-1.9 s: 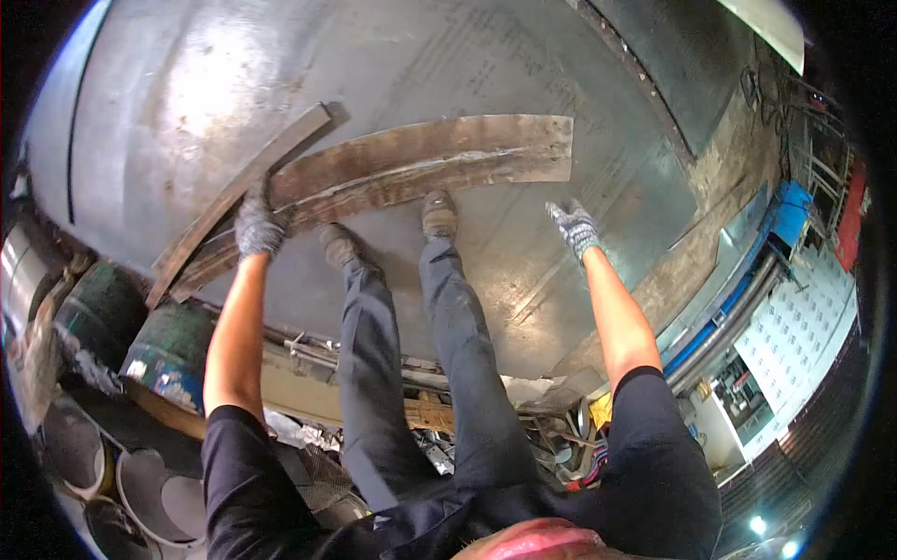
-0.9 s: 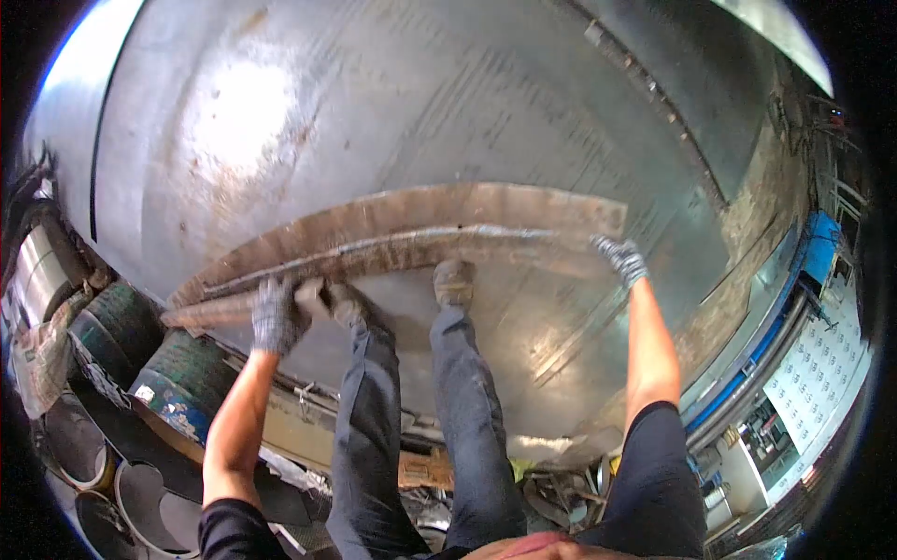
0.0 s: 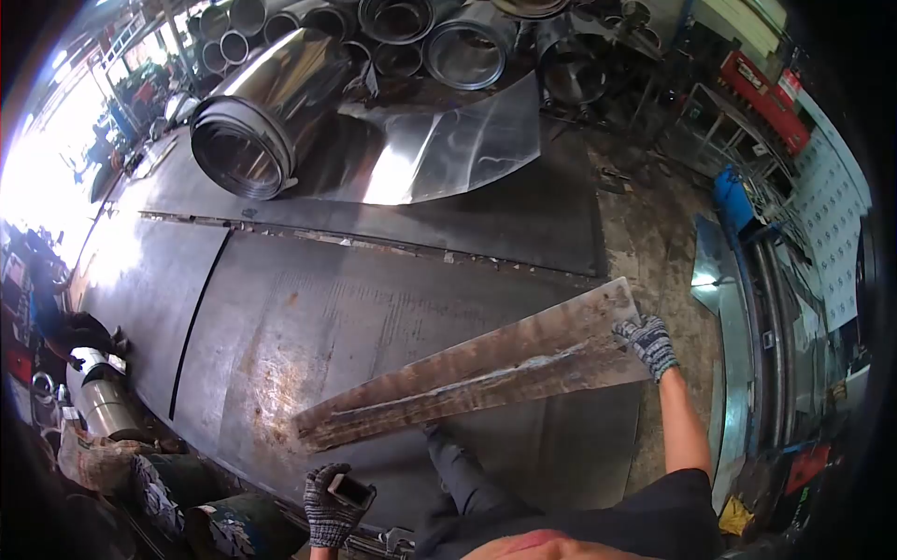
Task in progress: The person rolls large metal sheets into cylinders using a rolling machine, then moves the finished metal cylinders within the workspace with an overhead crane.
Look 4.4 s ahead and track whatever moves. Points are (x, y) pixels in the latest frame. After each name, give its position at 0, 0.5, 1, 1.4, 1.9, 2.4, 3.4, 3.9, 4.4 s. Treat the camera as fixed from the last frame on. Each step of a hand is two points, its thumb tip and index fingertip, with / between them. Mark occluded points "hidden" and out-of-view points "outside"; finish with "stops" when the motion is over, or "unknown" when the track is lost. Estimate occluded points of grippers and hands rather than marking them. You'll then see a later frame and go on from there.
rusty square metal tube: (350, 493) (369, 502) (554, 449) (581, 416) (622, 363) (760, 306) (768, 388) (724, 354) (724, 354)
long rusty metal plate: (484, 372) (626, 400) (729, 427) (741, 435) (724, 348) stops
left hand: (372, 492)/(346, 472) (425, 516)/(382, 500) (615, 431)/(592, 413) (622, 396)/(606, 379) (645, 355)/(630, 334) (752, 332)/(755, 304) (758, 399)/(755, 391) (650, 360)/(633, 359) (652, 392)/(637, 395)
right hand: (619, 327)/(627, 328) (761, 390)/(768, 375) (823, 441)/(824, 433) unknown

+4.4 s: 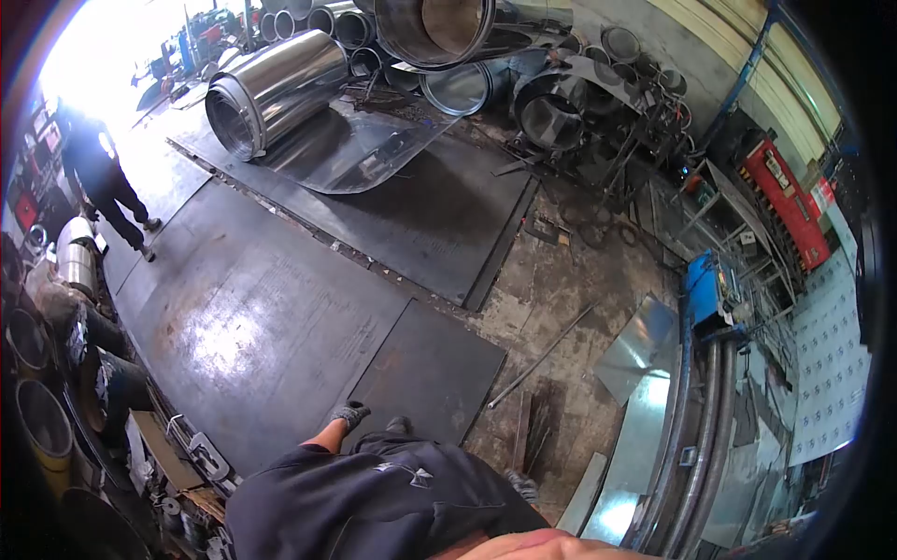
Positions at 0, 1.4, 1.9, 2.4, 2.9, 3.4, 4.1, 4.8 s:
large shiny sheet metal roll: (455, 21) (455, 21) (455, 21) (455, 21) (293, 66) (265, 71) (272, 54) (276, 67)
left hand: (369, 411)/(362, 407) (325, 421)/(321, 420) (300, 395)/(296, 393) (314, 324)/(312, 321) (389, 118)/(341, 79) (344, 106)/(321, 92) (162, 177)/(144, 162) (106, 164)/(100, 167)
right hand: (513, 465)/(512, 471) (487, 442)/(483, 449) (435, 414)/(438, 423) (442, 427)/(449, 435) (436, 445)/(444, 455) (439, 442)/(442, 452) (452, 445)/(452, 455) (390, 374)/(391, 382)

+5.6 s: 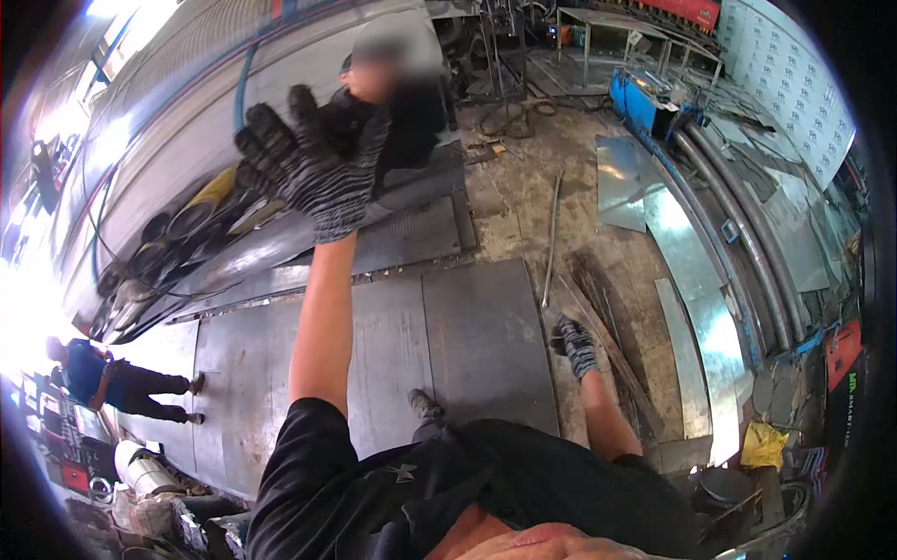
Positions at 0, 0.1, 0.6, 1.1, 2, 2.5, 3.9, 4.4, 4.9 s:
large shiny sheet metal roll: (252, 147) (258, 156) (340, 207) (357, 302) (217, 322) (183, 479) outside (283, 557) (262, 537)
left hand: (383, 119)/(301, 90) (375, 135)/(291, 110) (345, 380)/(189, 337) outside outside/(184, 555) (340, 493)/(257, 494) outside outside outside
right hand: (563, 320)/(558, 324) (579, 321)/(571, 327) (565, 303)/(547, 295) (522, 415)/(528, 383) (604, 436)/(601, 439) (628, 436)/(626, 440) (579, 467)/(582, 460) (584, 464)/(589, 463) (604, 499)/(603, 485)

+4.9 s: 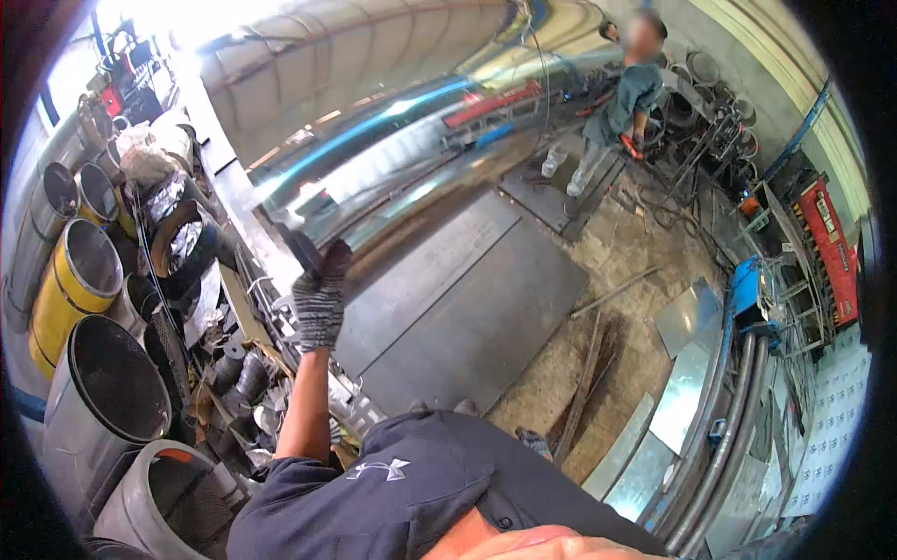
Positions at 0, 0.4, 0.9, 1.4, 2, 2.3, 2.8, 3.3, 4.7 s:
large shiny sheet metal roll: (392, 119) (444, 107) (427, 105) (383, 104) (366, 121) (353, 130) (340, 157) (346, 176) (427, 184)
left hand: (340, 261)/(337, 245) (378, 248)/(377, 240) (374, 249)/(376, 237) (306, 191)/(308, 195) (247, 226)/(242, 209) (227, 221)/(224, 215) (225, 233)/(226, 238) (253, 263)/(251, 264) (343, 300)/(331, 303)
right hand: (513, 439)/(519, 431) (513, 441)/(519, 430) (509, 399)/(513, 396) (493, 372)/(497, 372) (509, 418)/(515, 417) (506, 418)/(513, 415) (507, 420)/(509, 426) (510, 420)/(507, 429) (541, 436)/(542, 438)

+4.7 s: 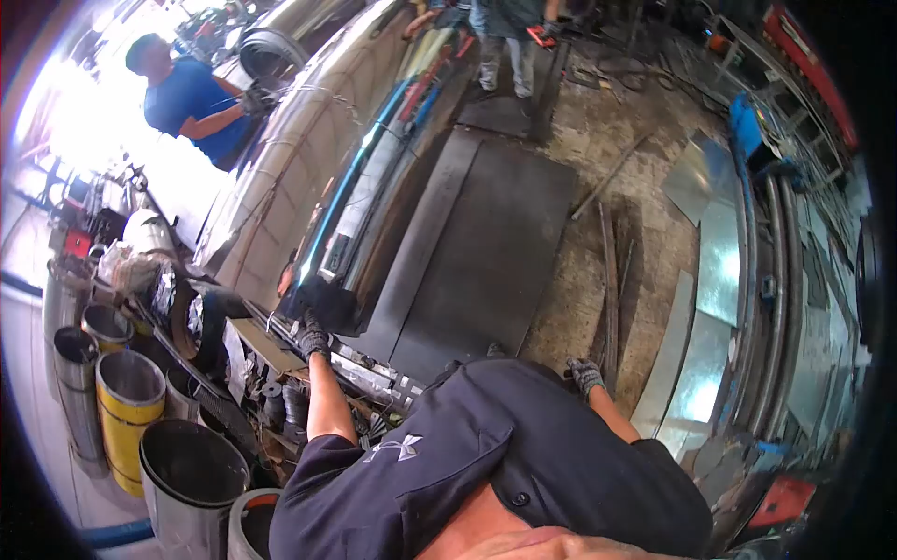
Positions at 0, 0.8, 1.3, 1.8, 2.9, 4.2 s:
large shiny sheet metal roll: (336, 168) (332, 186) (340, 188) (352, 180) (358, 188) (370, 199)
left hand: (310, 311)/(305, 316) (284, 299)/(277, 302) (288, 307)/(284, 317) (292, 306)/(287, 307) (312, 308)/(313, 312) (369, 381)/(369, 381)
right hand: (566, 363)/(570, 363) (560, 338)/(559, 344) (559, 346)/(557, 353) (573, 348)/(578, 349) (558, 356)/(556, 344) (508, 352)/(513, 350)

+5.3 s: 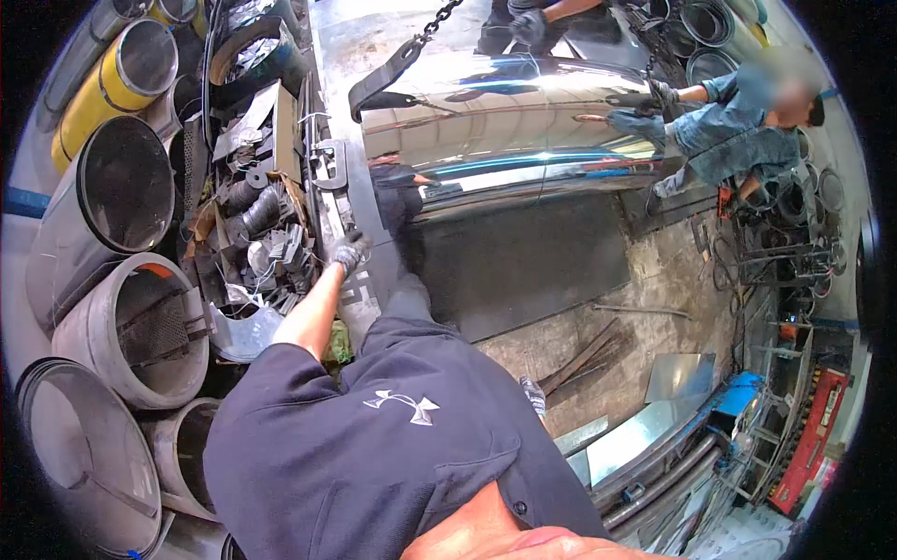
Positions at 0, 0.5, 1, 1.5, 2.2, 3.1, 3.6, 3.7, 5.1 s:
steel lifting hook on chain: (383, 77) (392, 79) (378, 66) (386, 72) (500, 154) (641, 180) stops
left hand: (369, 238)/(361, 232) (387, 89)/(380, 66) (375, 89)/(363, 87) (376, 119)/(378, 109) (468, 191)/(451, 167) (396, 248)/(385, 239) (394, 242)/(383, 234) (404, 240)/(391, 232) (415, 242)/(402, 237)
right hand: (524, 374)/(522, 377) (514, 314)/(511, 327) (510, 294)/(504, 301) (512, 252)/(508, 263) (518, 375)/(515, 381) (533, 328)/(523, 332) (520, 336)/(512, 346) (526, 335)/(517, 344) (533, 324)/(523, 331)

